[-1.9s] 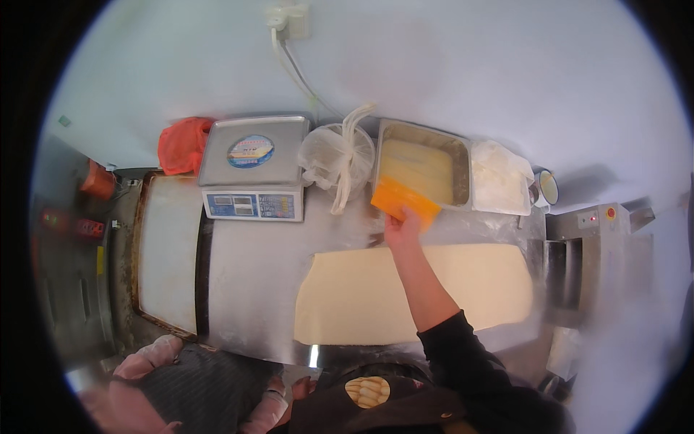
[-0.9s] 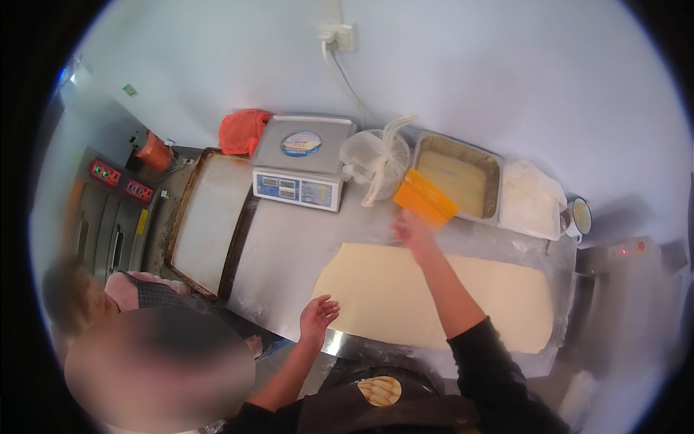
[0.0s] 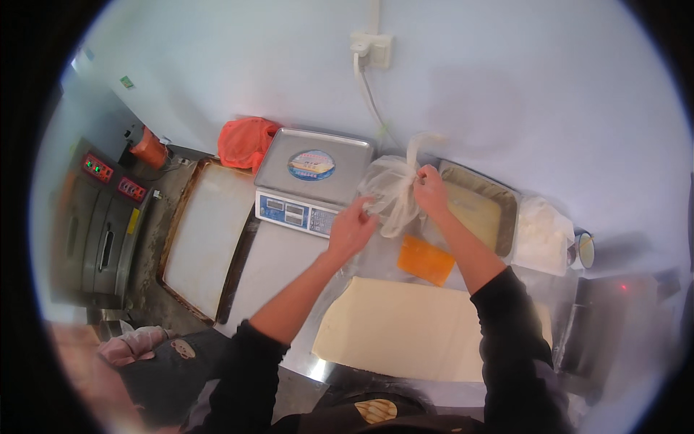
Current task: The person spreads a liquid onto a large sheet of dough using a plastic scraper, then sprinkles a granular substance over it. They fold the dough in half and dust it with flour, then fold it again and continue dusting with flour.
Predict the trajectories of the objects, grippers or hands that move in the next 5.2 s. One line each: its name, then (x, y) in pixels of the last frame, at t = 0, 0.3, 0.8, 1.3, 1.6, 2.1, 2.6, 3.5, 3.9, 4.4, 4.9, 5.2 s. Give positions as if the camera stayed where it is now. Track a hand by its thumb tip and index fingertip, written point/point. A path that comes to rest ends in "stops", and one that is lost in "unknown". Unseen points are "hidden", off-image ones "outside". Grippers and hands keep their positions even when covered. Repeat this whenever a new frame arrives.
orange plastic scraper: (426, 260) (426, 260) (426, 260) (426, 260) (426, 260) (427, 258) (426, 258) (446, 227) stops
translucent white plastic bag: (393, 192) (400, 193) (406, 196) (334, 264) (294, 282) (275, 294) stops
round steel bowl: (390, 197) (400, 200) (401, 203) (344, 266) (304, 289) (291, 300) stops
left hand: (374, 219)/(370, 201) (399, 177)/(395, 162) (389, 193)/(383, 199) (274, 254)/(272, 263) (220, 279)/(220, 287) (334, 307)/(338, 290) (401, 258)/(390, 251) (399, 218)/(399, 212) (384, 259)/(433, 256) (482, 314)/(514, 308) (481, 294)/(504, 288) (467, 293)/(489, 289)
right hand: (417, 177)/(419, 175) (411, 171)/(417, 169) (443, 161)/(438, 161) (382, 213)/(383, 207) (381, 243)/(377, 240) (439, 269)/(450, 272) (440, 270)/(441, 275) (451, 266)/(453, 265) (498, 291)/(484, 288) (544, 336)/(537, 329) (541, 259)/(545, 250) (500, 247)/(507, 226)

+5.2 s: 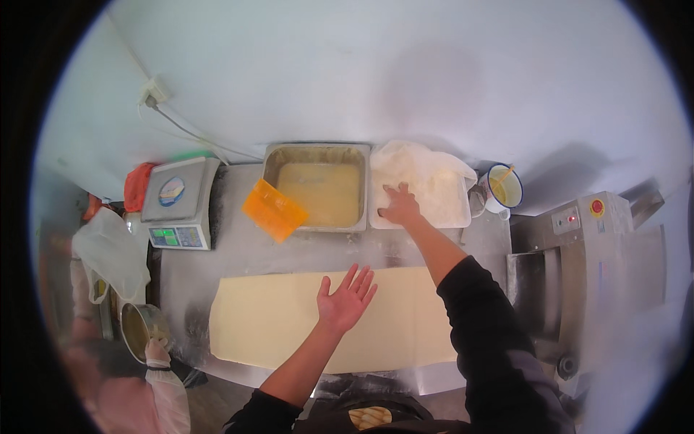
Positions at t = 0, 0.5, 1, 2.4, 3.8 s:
left hand: (327, 274)/(357, 264) (357, 245)/(384, 236) (417, 210)/(434, 209) (386, 183)/(402, 189) (412, 172)/(419, 180)
right hand: (380, 213)/(386, 187) (416, 195)/(416, 187) (445, 205)/(435, 200) (392, 190)/(398, 187) (432, 183)/(412, 176)

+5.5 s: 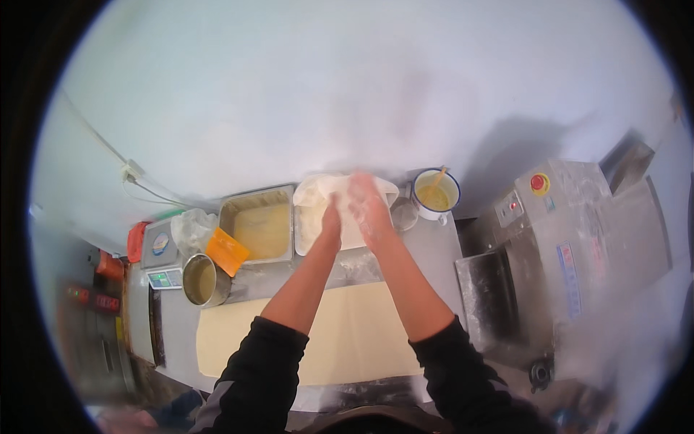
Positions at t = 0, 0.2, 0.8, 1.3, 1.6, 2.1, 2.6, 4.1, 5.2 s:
round steel bowl: (205, 280) (205, 280) (205, 280) (205, 280) (205, 280) (203, 289) (208, 313) (217, 350) (202, 260)
left hand: (341, 192)/(351, 192) (350, 181)/(347, 175) (332, 211)/(352, 219) (259, 291)/(272, 293) (218, 292)/(226, 295) (218, 311)/(218, 304) (222, 330)/(205, 313) (221, 362)/(204, 342) (216, 289)/(221, 286)
right hand: (357, 184)/(350, 177) (358, 174)/(349, 169) (356, 234)/(351, 212) (365, 282)/(368, 278) (266, 286)/(276, 283) (266, 265)/(270, 272) (226, 319)/(234, 302) (229, 353)/(230, 340) (217, 260)/(219, 258)

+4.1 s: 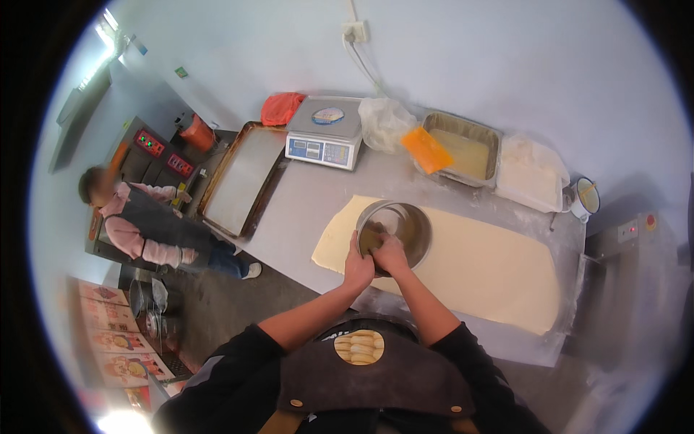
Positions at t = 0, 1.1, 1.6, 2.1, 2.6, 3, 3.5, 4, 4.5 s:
round steel bowl: (394, 235) (385, 149) stops
left hand: (365, 254)/(352, 226) (373, 184)/(373, 185) (361, 195)/(367, 197) (362, 189)/(371, 190) (389, 185)/(400, 195) (397, 182)/(404, 194) (456, 199)/(456, 209) (495, 208)/(495, 219) (531, 229)/(532, 233)
right hand: (374, 248)/(377, 237) (402, 157)/(400, 157) (477, 242)/(475, 236) (430, 233)/(431, 228) (435, 228)/(434, 225) (453, 231)/(454, 229) (488, 239)/(484, 237) (528, 250)/(526, 245) (546, 262)/(547, 259)

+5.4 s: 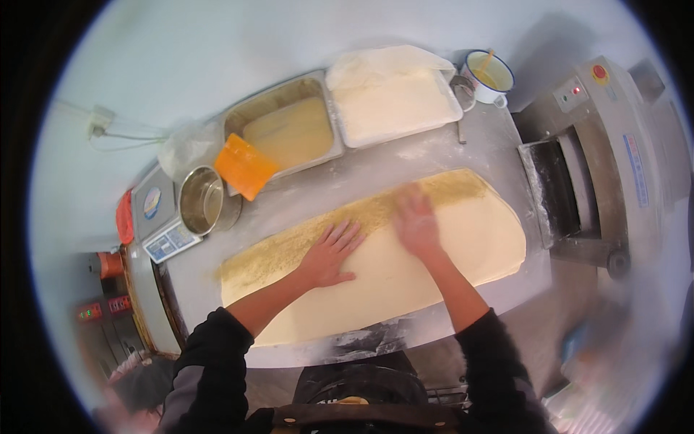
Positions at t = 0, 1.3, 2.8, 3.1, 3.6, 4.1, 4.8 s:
left hand: (355, 275)/(362, 234) (268, 323)/(252, 294) (240, 296)/(229, 273) (274, 287)/(253, 260) (333, 277)/(312, 241) (426, 249)/(418, 206) (353, 286)/(347, 245)
right hand: (392, 219)/(401, 194) (245, 198)/(251, 191) (336, 275)/(340, 263) (336, 263)/(340, 255) (417, 239)/(418, 228) (440, 232)/(436, 216) (380, 248)/(394, 219)

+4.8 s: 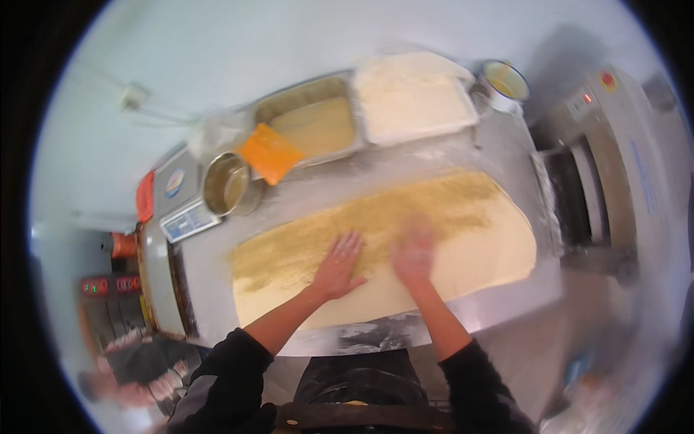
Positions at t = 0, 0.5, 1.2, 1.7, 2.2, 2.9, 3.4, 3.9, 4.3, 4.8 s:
left hand: (364, 280)/(361, 238) (280, 297)/(260, 272) (268, 303)/(254, 277) (256, 289)/(241, 264) (249, 293)/(239, 268) (282, 295)/(268, 265) (343, 278)/(331, 240) (376, 287)/(374, 245) (331, 291)/(312, 254) (290, 309)/(265, 281)
right hand: (394, 244)/(409, 217) (257, 198)/(251, 180) (246, 185)/(249, 178) (380, 275)/(389, 262) (288, 282)/(291, 274) (348, 276)/(354, 268) (400, 269)/(405, 260) (374, 267)/(379, 246) (344, 272)/(346, 243) (248, 199)/(243, 186)

